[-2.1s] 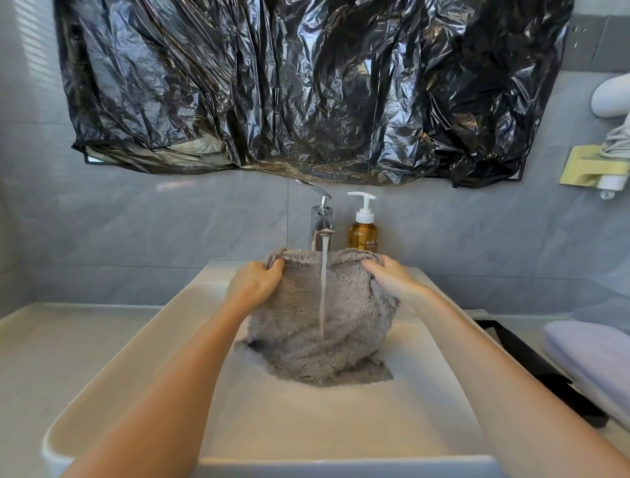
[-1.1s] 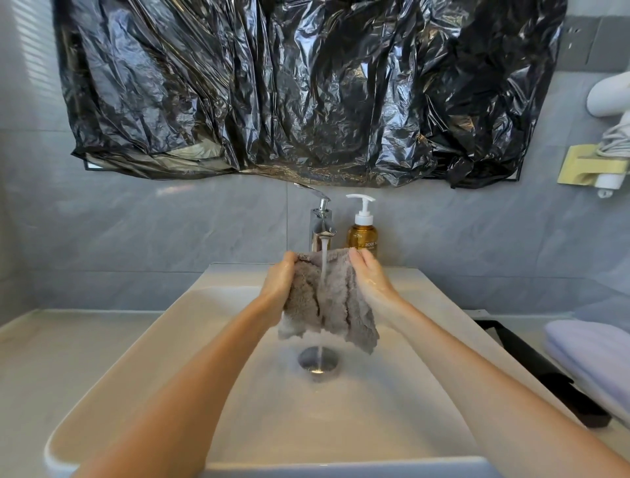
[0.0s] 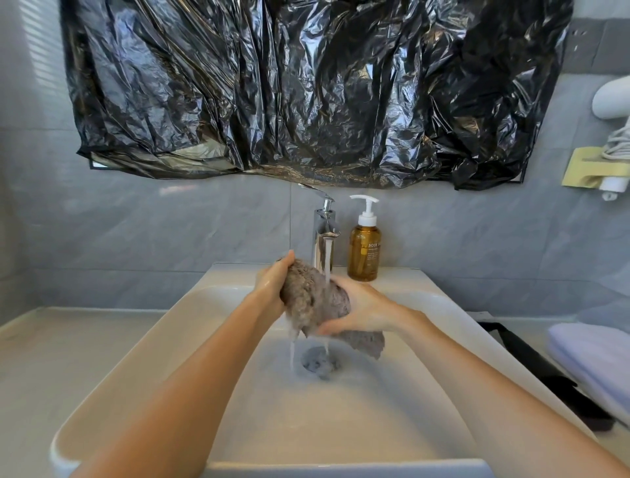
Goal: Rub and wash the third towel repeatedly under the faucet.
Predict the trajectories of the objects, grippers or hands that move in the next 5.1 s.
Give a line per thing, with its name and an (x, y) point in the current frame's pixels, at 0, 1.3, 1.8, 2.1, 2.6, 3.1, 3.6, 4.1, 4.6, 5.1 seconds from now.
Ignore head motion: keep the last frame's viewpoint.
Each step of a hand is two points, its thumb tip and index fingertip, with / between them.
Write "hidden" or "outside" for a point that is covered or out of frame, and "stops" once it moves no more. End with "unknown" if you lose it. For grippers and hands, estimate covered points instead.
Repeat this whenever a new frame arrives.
gray fluffy towel: (320, 304) (313, 299) (321, 318) (320, 318) (321, 290) (325, 300) (321, 297) (319, 313) (349, 287) (341, 297)
left hand: (300, 252)/(303, 268) (307, 271)/(314, 264) (328, 269)/(326, 286) (319, 269)/(327, 285) (321, 258)/(329, 263) (322, 253)/(326, 279) (319, 257)/(315, 269) (314, 250)/(328, 276) (343, 275)/(328, 274) (314, 289)/(323, 289)
right hand: (311, 325)/(317, 289) (299, 317)/(306, 285) (316, 307)/(323, 276) (323, 299)/(324, 274) (322, 251)/(323, 259) (333, 259)/(321, 276) (321, 269)/(318, 284) (327, 254)/(316, 274) (360, 255)/(346, 277) (356, 235)/(348, 266)

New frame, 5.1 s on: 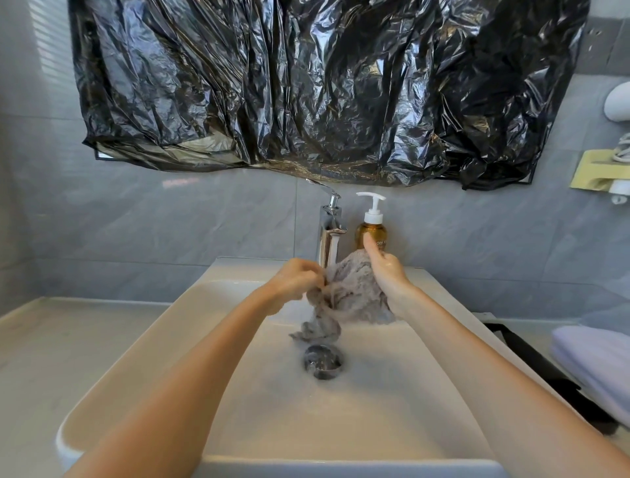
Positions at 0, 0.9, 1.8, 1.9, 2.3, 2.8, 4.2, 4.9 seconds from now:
gray fluffy towel: (346, 294) (360, 285) (317, 330) (316, 331) (342, 290) (317, 292) (338, 324) (321, 278)
left hand: (319, 286)/(328, 286) (353, 283)/(349, 278) (266, 243)/(263, 252) (270, 249)/(270, 248) (314, 267)/(309, 274) (286, 247)/(301, 265) (337, 259)/(332, 275) (305, 245)/(302, 254)
right hand: (363, 232)/(354, 263) (356, 251)/(339, 248) (350, 318)/(348, 278) (354, 306)/(354, 289) (385, 246)/(372, 252) (337, 289)/(350, 295) (320, 299)/(319, 279) (332, 279)/(327, 258)

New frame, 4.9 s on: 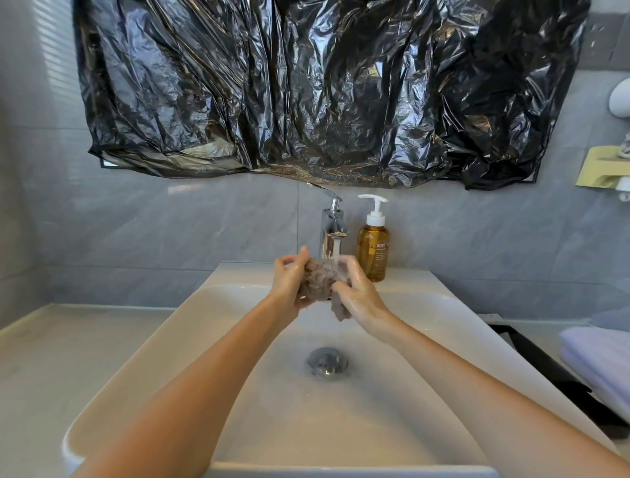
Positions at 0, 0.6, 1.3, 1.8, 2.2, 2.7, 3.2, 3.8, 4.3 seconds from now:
gray fluffy towel: (324, 282) (333, 317) (331, 288) (336, 308) (310, 288) (335, 307) (311, 285) (336, 304) (324, 291)
left hand: (308, 249)/(305, 258) (333, 268)/(335, 289) (327, 252)/(329, 265) (324, 264)/(332, 287) (311, 259)/(325, 278) (326, 258)/(332, 276) (296, 270)/(313, 280) (336, 250)/(335, 272) (312, 273)/(327, 281)
right hand: (335, 282)/(329, 262) (339, 269)/(334, 286) (334, 253)/(333, 267) (335, 268)/(331, 287) (314, 270)/(309, 267) (332, 260)/(327, 285) (311, 281)/(313, 269) (337, 246)/(326, 275) (319, 265)/(330, 251)

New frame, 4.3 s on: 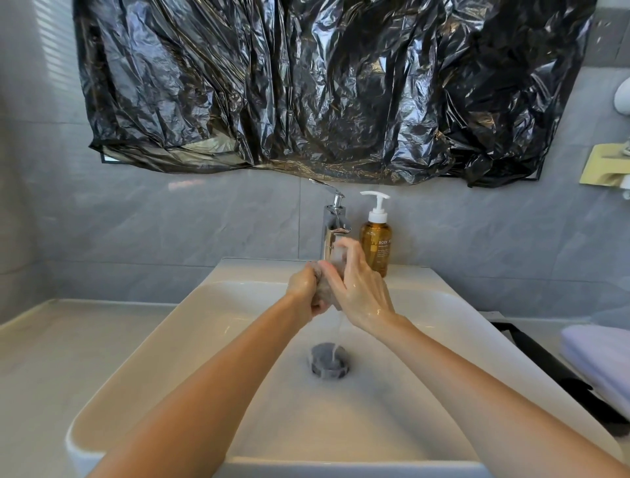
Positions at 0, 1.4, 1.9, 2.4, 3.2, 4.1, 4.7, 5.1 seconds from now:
gray fluffy towel: (326, 288) (320, 282) (348, 299) (311, 285) (343, 299) (334, 283) (334, 297) (320, 283)
left hand: (314, 269)/(330, 277) (311, 241)/(341, 273) (338, 251)/(342, 267) (318, 263)/(325, 275) (333, 247)/(339, 263) (333, 253)/(334, 257) (328, 267)/(338, 282) (295, 238)/(341, 268)
right hand: (322, 261)/(333, 247) (327, 262)/(327, 267) (346, 262)/(337, 272) (321, 270)/(321, 257) (335, 256)/(328, 276) (338, 250)/(337, 265) (341, 255)/(335, 274) (326, 262)/(323, 272)

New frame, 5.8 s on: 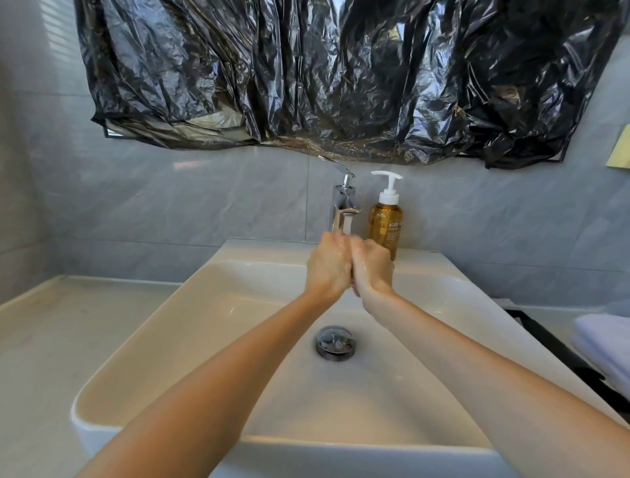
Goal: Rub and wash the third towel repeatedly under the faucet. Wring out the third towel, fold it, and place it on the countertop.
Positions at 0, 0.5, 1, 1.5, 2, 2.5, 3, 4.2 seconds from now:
gray fluffy towel: (352, 278) (339, 277) (330, 267) (305, 246) (269, 251) (264, 239) (300, 242) (333, 296)
left hand: (342, 231)/(349, 247) (340, 243)/(351, 271) (339, 242)/(327, 248) (305, 202)/(305, 235) (259, 214)/(239, 230) (237, 203)/(221, 230) (316, 264)/(301, 228) (312, 254)/(320, 253)
right hand: (352, 236)/(344, 249) (342, 243)/(348, 256) (338, 171)/(322, 149) (317, 211)/(310, 211) (302, 240)/(279, 238) (323, 197)/(309, 201) (321, 161)/(300, 167) (275, 309)/(305, 304)

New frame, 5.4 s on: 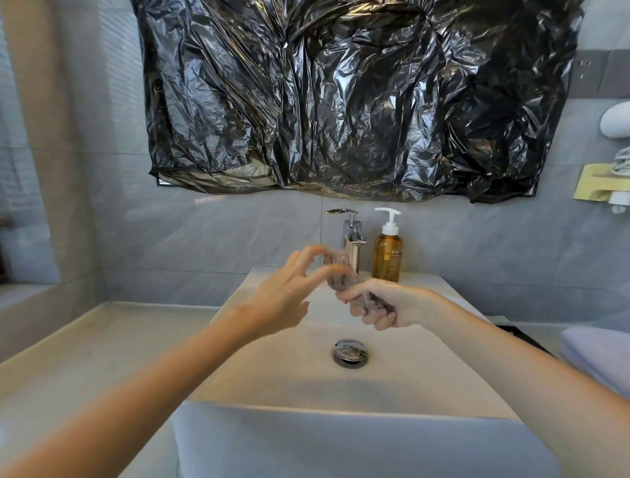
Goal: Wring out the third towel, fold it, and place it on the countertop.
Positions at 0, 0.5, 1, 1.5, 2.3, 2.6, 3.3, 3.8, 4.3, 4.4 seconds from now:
gray fluffy towel: (354, 289) (324, 300) (347, 314) (340, 297) (331, 280) (311, 266) (271, 259) (236, 260) (96, 310) (61, 318)
left hand: (302, 299)/(344, 265) (318, 291)/(316, 281) (348, 340)/(351, 331) (343, 315)/(332, 296) (325, 279)/(323, 246) (281, 235)/(273, 243) (235, 199)/(231, 207) (162, 199)/(172, 205) (9, 303)/(0, 264) outside
right hand: (337, 300)/(350, 301) (332, 323)/(334, 324) (350, 306)/(349, 295) (343, 319)/(354, 290) (328, 258)/(342, 280) (346, 225)/(349, 256) (321, 225)/(324, 239) (222, 188)/(244, 197) (53, 234)/(62, 218) (37, 249)/(44, 234)

